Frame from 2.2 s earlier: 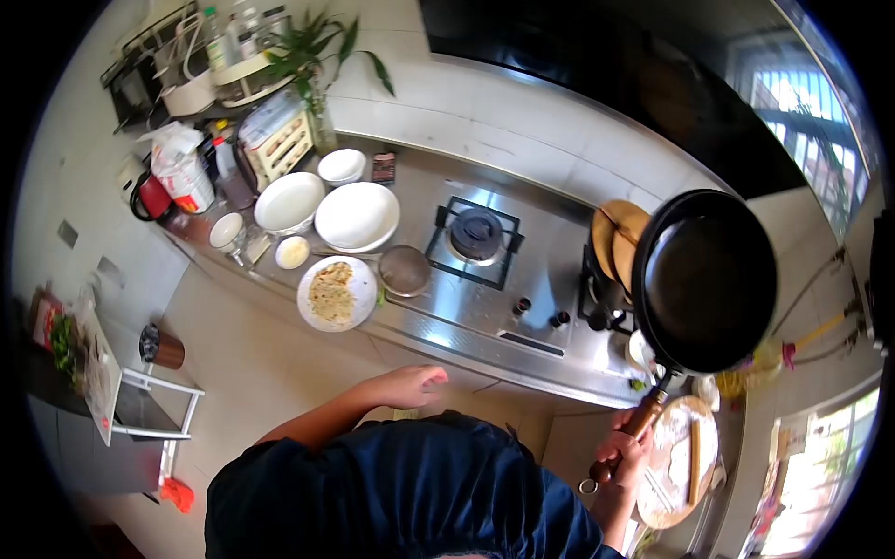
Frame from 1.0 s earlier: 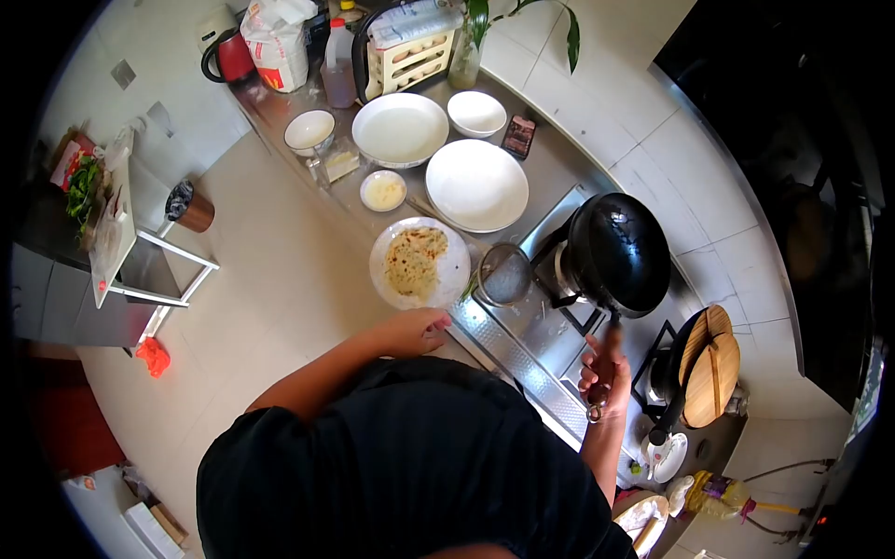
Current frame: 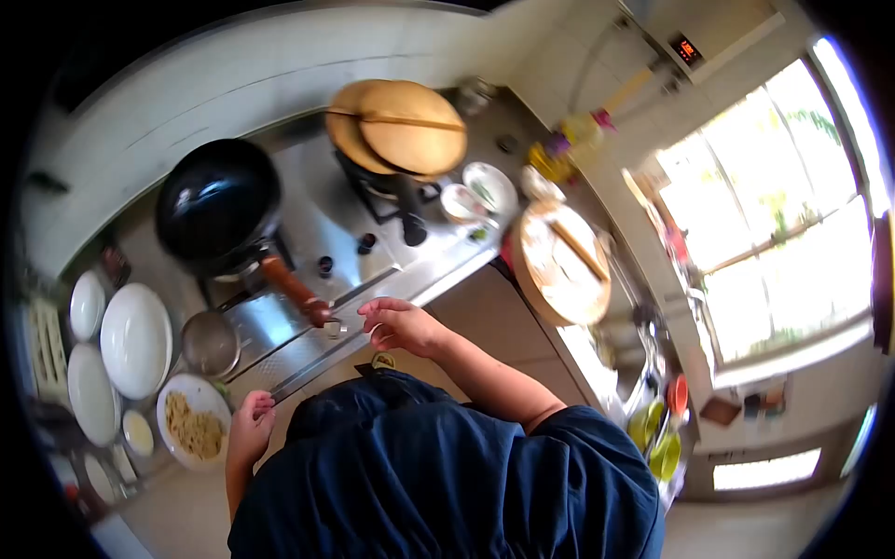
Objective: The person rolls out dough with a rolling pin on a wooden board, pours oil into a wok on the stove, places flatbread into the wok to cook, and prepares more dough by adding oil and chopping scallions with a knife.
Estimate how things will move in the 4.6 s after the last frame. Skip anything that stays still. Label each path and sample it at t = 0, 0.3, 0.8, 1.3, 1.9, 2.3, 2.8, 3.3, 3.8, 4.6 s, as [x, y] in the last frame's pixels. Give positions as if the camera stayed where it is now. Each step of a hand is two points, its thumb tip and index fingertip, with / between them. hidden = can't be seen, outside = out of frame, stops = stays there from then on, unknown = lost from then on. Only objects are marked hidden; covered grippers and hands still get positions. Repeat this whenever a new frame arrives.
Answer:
wooden rolling pin: [579, 250] [579, 250] [579, 250] [575, 246] [593, 232] [588, 241] [594, 241] [594, 250] stops
left hand: [275, 411]/[271, 396] [335, 377]/[334, 361] [497, 337]/[494, 325] [519, 327]/[513, 317] [518, 313]/[514, 301] [518, 308]/[513, 297] [529, 295]/[525, 281] [560, 261]/[558, 253] [547, 236]/[544, 230] [551, 202]/[551, 182]
right hand: [374, 315]/[365, 312] [486, 325]/[482, 321] [591, 312]/[589, 310] [600, 272]/[605, 258] [610, 260]/[613, 252] [608, 265]/[611, 257] [612, 267]/[615, 259] [597, 273]/[590, 273] [596, 270]/[591, 271] [587, 278]/[590, 274]

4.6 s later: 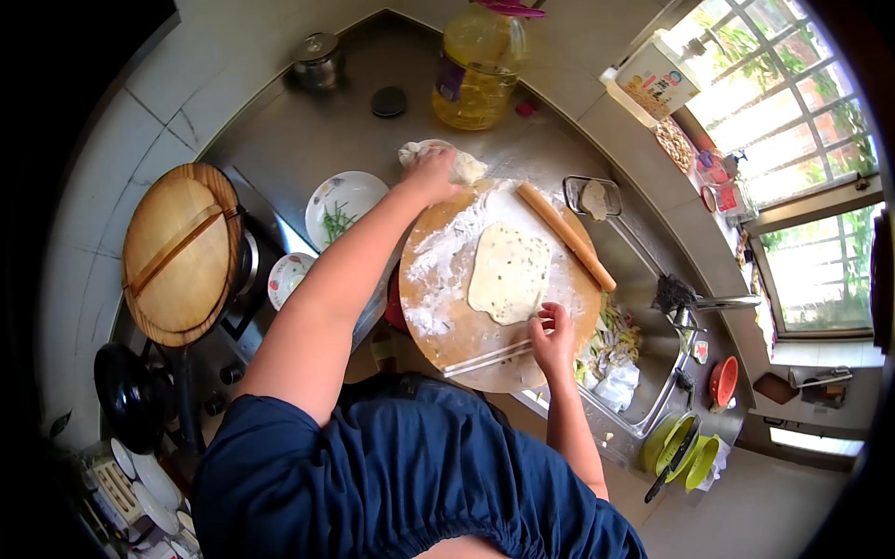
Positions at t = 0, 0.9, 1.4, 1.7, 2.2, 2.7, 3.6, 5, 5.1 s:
large lump of dough: [447, 162] [441, 146] [484, 176] [503, 254] [489, 306] [637, 346] [666, 398] [686, 354] [695, 348]
left hand: [457, 190]/[453, 151] [445, 151]/[437, 132] [446, 152]/[488, 142] [465, 237]/[500, 219] [466, 320]/[487, 284] [635, 383]/[642, 331] [661, 410]/[664, 402] [682, 379]/[677, 373] [690, 373]/[684, 366]
right hand: [535, 320]/[545, 305] [537, 338]/[539, 329] [522, 299]/[535, 274] [514, 309]/[548, 258] [501, 352]/[516, 312] [636, 393]/[669, 353] [668, 417]/[677, 409] [682, 391]/[691, 389] [687, 392]/[696, 387]

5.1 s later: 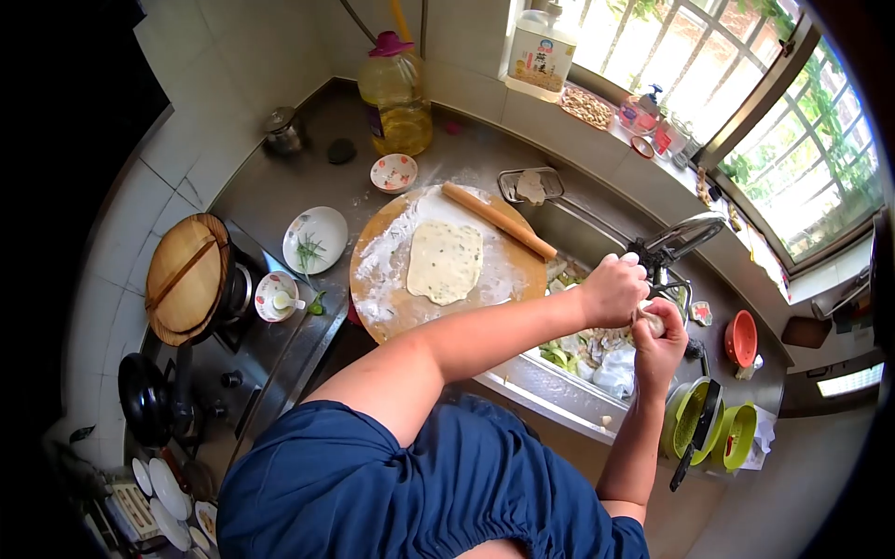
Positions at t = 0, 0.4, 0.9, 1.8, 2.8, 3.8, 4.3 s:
flat scallion dough sheet: [445, 261] [445, 261] [445, 261] [445, 261] [445, 261] [438, 235] [407, 226]
large lump of dough: [629, 273] [533, 230] [391, 157] [398, 163] stops
small piece of dough: [652, 321] [640, 306] [491, 322] hidden [409, 296] [412, 304] [413, 308]
left hand: [639, 305]/[629, 299] [543, 179]/[546, 187] [388, 117]/[390, 121] [424, 262]/[446, 252] [413, 298]/[410, 280] [433, 272]/[422, 239] [369, 242]/[383, 221]
right hand: [635, 322]/[644, 313] [646, 328]/[653, 316] [482, 320]/[478, 306] [407, 273]/[434, 237] [474, 256]/[474, 266] [443, 228]/[448, 226] [425, 190]/[425, 190]

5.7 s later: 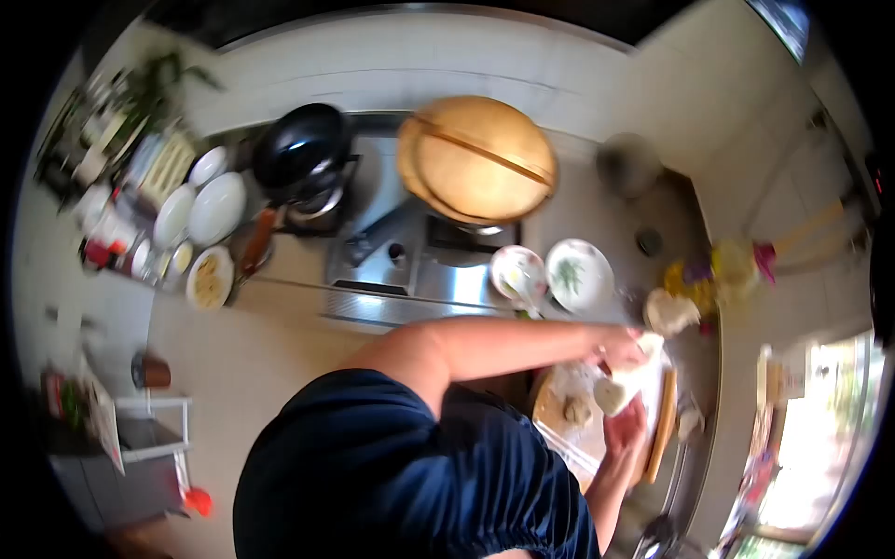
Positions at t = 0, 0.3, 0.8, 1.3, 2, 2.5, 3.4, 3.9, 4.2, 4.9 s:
flat scallion dough sheet: [626, 375] [658, 364] [630, 367] stops
small piece of dough: [576, 411] [576, 411] [576, 411] [587, 416] [589, 415] [597, 398] hidden hidden [584, 424] hidden
pair of white chopsticks: [566, 450] [566, 450] [566, 450] [566, 450] [566, 450] [572, 447] [650, 444] stops
left hand: [642, 363]/[647, 354] [662, 346]/[673, 338] [621, 339]/[629, 334] [580, 426]/[601, 423] [580, 422]/[611, 417] [594, 407]/[612, 399] [585, 422]/[600, 418] [575, 377]/[590, 367] [577, 406]/[589, 397] [583, 387]/[600, 387]
right hand: [640, 396]/[629, 376] [675, 390]/[693, 377] [649, 413]/[655, 408] [630, 450]/[631, 445] [616, 439]/[631, 431] [581, 468]/[590, 465] [590, 412]/[619, 391] [593, 405]/[610, 386] [591, 431]/[604, 426] [572, 428]/[590, 400]

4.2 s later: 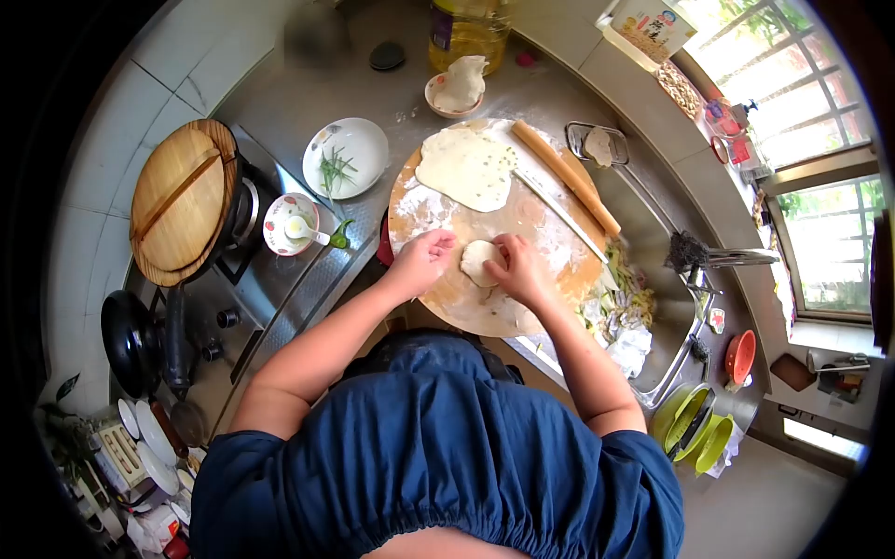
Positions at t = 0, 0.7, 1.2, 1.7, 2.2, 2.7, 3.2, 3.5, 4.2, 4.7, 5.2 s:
wooden rolling pin: [566, 177] [566, 177] [566, 177] [563, 170] [509, 243] [552, 255] stops
flat scallion dough sheet: [466, 166] [466, 166] [466, 166] [469, 167] [467, 169] [468, 171] [477, 161] [522, 178] [423, 179] [343, 160] [342, 158]
pair of white chopsticks: [562, 215] [562, 215] [562, 215] [562, 215] [562, 215] [562, 215] [562, 215] [562, 215] [562, 215] [562, 215] [542, 195]
left hand: [449, 259]/[453, 238] [425, 243]/[441, 226] [428, 241]/[434, 217] [443, 202]/[445, 178] [434, 149]/[436, 128] [450, 145]/[450, 126] [472, 137]/[468, 130] [545, 227]/[547, 217] [382, 152]/[419, 151] [315, 153]/[321, 146] [481, 220]/[494, 204]
right hand: [490, 262]/[499, 243] [458, 286]/[445, 247] [446, 289]/[430, 243] [584, 201]/[593, 182] [545, 266]/[548, 250] [523, 181]/[528, 172] [511, 181]/[501, 179] [579, 198]/[529, 172] [472, 154]/[430, 163] [392, 152]/[392, 143] [559, 216]/[567, 213]

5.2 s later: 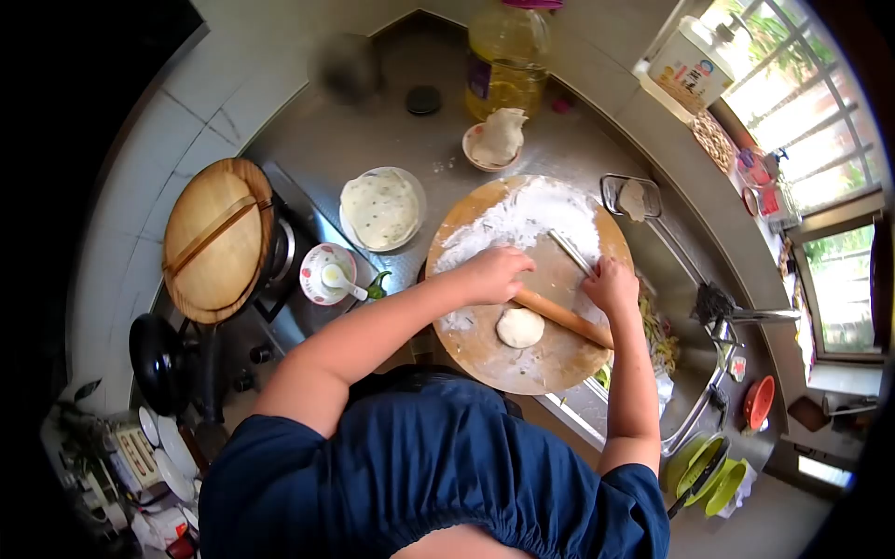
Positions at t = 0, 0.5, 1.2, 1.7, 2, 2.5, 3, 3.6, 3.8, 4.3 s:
wooden rolling pin: [562, 316] [562, 316] [544, 304] [565, 295] [491, 246] [382, 197] [382, 201] [380, 209] stops
small piece of dough: [520, 328] [520, 328] [520, 328] [520, 328] [520, 328] [513, 326] [521, 327] [547, 342] [581, 346] [585, 345]
pair of white chopsticks: [576, 260] [579, 270] [394, 180] [381, 184] stops
round wooden board: [529, 284] [529, 284] [529, 284] [529, 284] [529, 284] [529, 284] [529, 284] [545, 295] [561, 300] [559, 300]
left hand: [516, 286]/[529, 270] [519, 246]/[523, 244] [354, 204]/[354, 203] [405, 210]/[409, 185] [440, 255]/[441, 240] [350, 227]/[346, 212] [394, 204]/[396, 185] [482, 238]/[455, 225] [475, 276]/[457, 265] [497, 220]/[491, 219]
right hand: [591, 278]/[599, 275] [551, 258]/[551, 255] [555, 322]/[558, 303] [570, 306]/[571, 284] [514, 273]/[511, 252] [521, 334]/[532, 313] [614, 341]/[631, 334] [625, 348]/[622, 337] [650, 316]/[643, 305] [637, 352]/[637, 339]

